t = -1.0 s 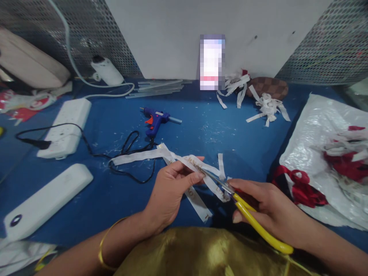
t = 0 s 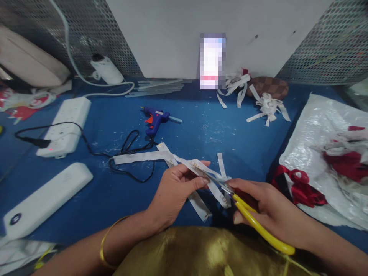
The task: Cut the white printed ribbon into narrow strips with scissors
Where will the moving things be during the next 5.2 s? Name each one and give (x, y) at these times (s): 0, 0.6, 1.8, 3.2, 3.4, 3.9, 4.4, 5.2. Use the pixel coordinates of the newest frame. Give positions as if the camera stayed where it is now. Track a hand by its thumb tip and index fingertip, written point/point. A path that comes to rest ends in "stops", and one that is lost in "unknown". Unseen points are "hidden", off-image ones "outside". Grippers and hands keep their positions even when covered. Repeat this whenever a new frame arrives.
long white printed ribbon: (187, 163) (185, 157) (189, 158) (190, 160) (189, 161) (191, 163) (192, 158) (193, 161)
left hand: (212, 178)/(210, 164) (194, 156)/(201, 157) (203, 168)/(202, 158) (207, 173)/(206, 160) (209, 175)/(208, 161) (212, 178)/(210, 164) (200, 162)/(202, 158) (204, 169)/(204, 159)
right hand: (231, 216)/(226, 201) (237, 211)/(230, 195) (237, 211)/(236, 202) (232, 211)/(233, 204) (232, 210)/(232, 203) (231, 211)/(234, 207) (237, 206)/(234, 195) (233, 211)/(232, 204)

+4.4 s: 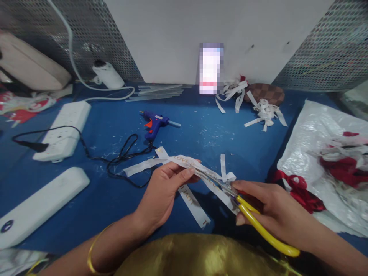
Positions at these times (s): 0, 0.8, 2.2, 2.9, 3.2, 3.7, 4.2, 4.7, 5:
long white printed ribbon: (191, 163) (192, 166) (193, 164) (194, 167) (195, 169) (196, 170) (196, 172) (197, 165) (197, 166)
left hand: (198, 168)/(200, 163) (202, 175)/(202, 164) (196, 167)/(199, 162) (201, 173)/(201, 164) (201, 174)/(202, 167) (203, 176)/(203, 168) (206, 180)/(207, 171) (198, 168)/(201, 164) (199, 169)/(200, 164)
right hand: (235, 212)/(233, 201) (232, 217)/(231, 210) (232, 216)/(234, 205) (233, 219)/(232, 209) (232, 223)/(232, 210) (232, 223)/(235, 216) (229, 222)/(234, 217) (232, 217)/(234, 208) (231, 217)/(234, 208)

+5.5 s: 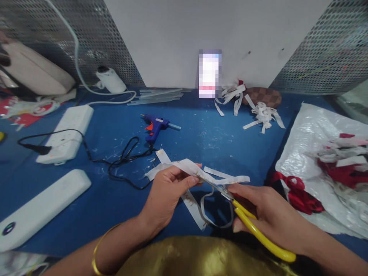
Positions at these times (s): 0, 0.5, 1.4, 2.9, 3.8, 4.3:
left hand: (203, 176)/(202, 166) (203, 177)/(203, 167) (207, 183)/(207, 171) (202, 176)/(200, 173) (205, 179)/(204, 166) (196, 166)/(198, 165)
right hand: (229, 223)/(233, 212) (228, 226)/(231, 211) (226, 227)/(228, 213) (229, 218)/(231, 204) (227, 223)/(231, 215) (230, 218)/(234, 208)

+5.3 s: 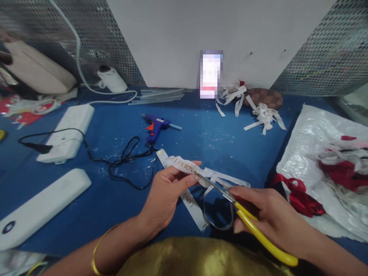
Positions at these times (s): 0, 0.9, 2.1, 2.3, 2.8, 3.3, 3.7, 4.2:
left hand: (201, 175)/(200, 165) (208, 185)/(208, 173) (197, 169)/(199, 164) (200, 174)/(201, 167) (203, 177)/(203, 168) (207, 182)/(207, 168) (209, 186)/(210, 173) (210, 185)/(211, 173)

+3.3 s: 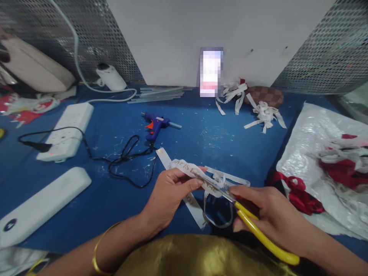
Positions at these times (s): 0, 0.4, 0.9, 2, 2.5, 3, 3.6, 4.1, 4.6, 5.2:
left hand: (207, 180)/(207, 167) (209, 184)/(210, 171) (209, 183)/(211, 171) (204, 176)/(203, 166) (205, 180)/(205, 169) (206, 182)/(208, 171) (197, 170)/(199, 164) (202, 176)/(201, 161) (204, 179)/(205, 166) (202, 175)/(204, 168)

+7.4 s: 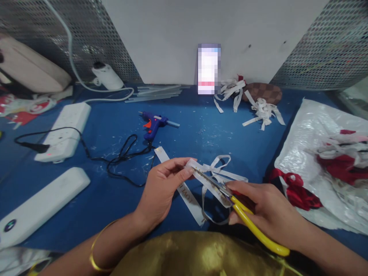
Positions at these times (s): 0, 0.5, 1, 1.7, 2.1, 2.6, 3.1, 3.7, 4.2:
scissors with yellow and red handles: (234, 200) (235, 203) (235, 204) (236, 204) (238, 202) (240, 212) (238, 206) (248, 214) (269, 166)
long white printed ribbon: (209, 178) (210, 180) (209, 182) (209, 185) (211, 193) (209, 203) (206, 200) (206, 199) (214, 186)
left hand: (195, 167)/(195, 161) (199, 174)/(199, 163) (201, 180)/(203, 167) (204, 184)/(207, 169) (207, 184)/(206, 179) (207, 180)/(202, 177) (205, 178)/(205, 175) (206, 178)/(207, 170) (208, 174)/(206, 164)
right hand: (226, 217)/(229, 206) (227, 221)/(234, 213) (226, 221)/(235, 214) (229, 225)/(234, 217) (232, 223)/(225, 208) (239, 226)/(223, 215) (239, 205)/(218, 208) (260, 207)/(224, 208) (282, 156)/(249, 156)

